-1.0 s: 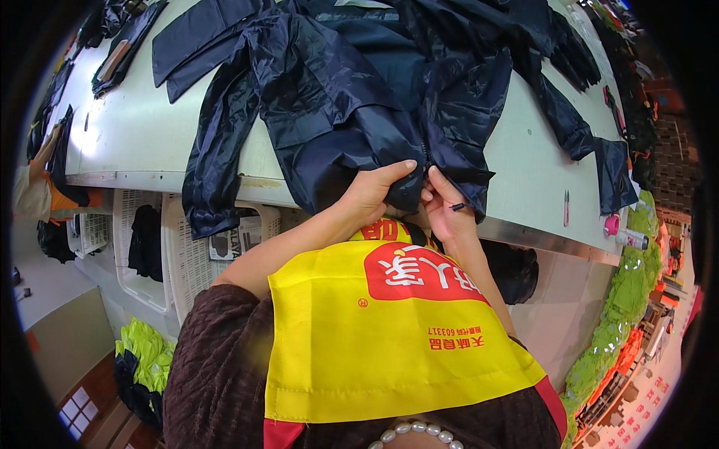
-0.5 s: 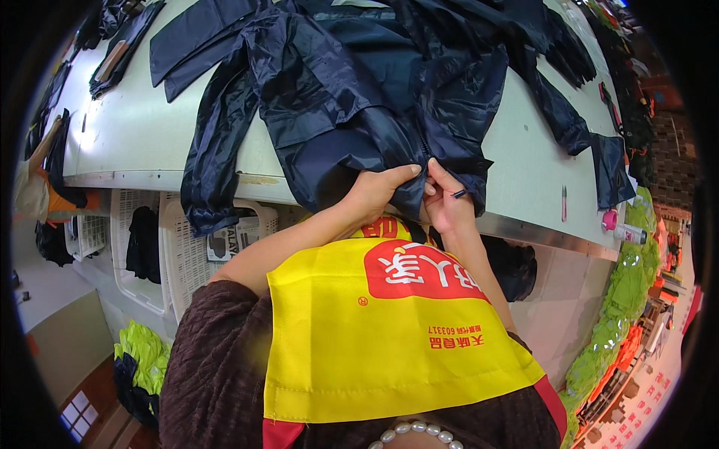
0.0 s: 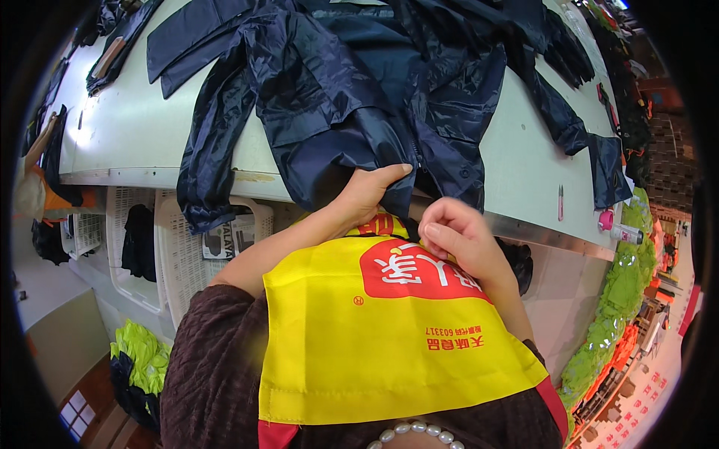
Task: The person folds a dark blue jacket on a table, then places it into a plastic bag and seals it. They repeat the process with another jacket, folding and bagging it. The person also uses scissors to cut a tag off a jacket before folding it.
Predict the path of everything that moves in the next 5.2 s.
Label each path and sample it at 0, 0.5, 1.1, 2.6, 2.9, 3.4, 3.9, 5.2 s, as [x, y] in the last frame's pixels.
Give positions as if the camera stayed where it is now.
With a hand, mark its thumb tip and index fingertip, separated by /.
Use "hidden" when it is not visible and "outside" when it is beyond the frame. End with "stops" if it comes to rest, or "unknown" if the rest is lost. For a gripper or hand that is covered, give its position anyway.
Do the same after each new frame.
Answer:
dark blue jacket: [359, 90] [378, 81] [365, 82] [342, 106] [373, 91] [380, 106] [344, 109] [370, 111]
left hand: [407, 164]/[410, 165] [403, 185]/[396, 178] [287, 159]/[282, 153] [182, 141]/[184, 129] [203, 148]/[204, 141] [231, 129]/[232, 128] [229, 111]/[232, 115] [222, 142]/[225, 122]
right hand: [426, 220]/[423, 218] [420, 143]/[424, 143] [553, 205]/[566, 202] [457, 69]/[463, 70] [565, 100]/[562, 88] [480, 95]/[471, 81] [437, 128]/[437, 115] [368, 109]/[377, 113]

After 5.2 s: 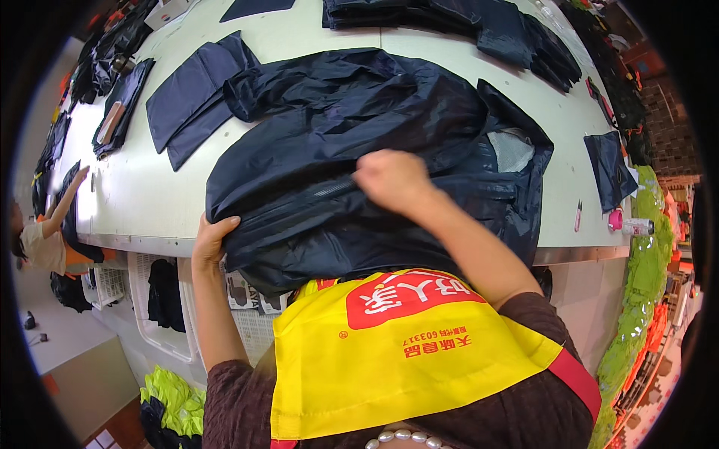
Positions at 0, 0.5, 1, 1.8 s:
dark blue jacket: [371, 174] [375, 171] [354, 154] [379, 138]
left hand: [238, 220]/[238, 197] [229, 198]/[237, 201] [190, 104]/[195, 108] [350, 161]/[339, 128]
right hand: [368, 173]/[377, 173] [517, 120]/[521, 124] [477, 82]/[478, 85] [480, 107]/[489, 96]

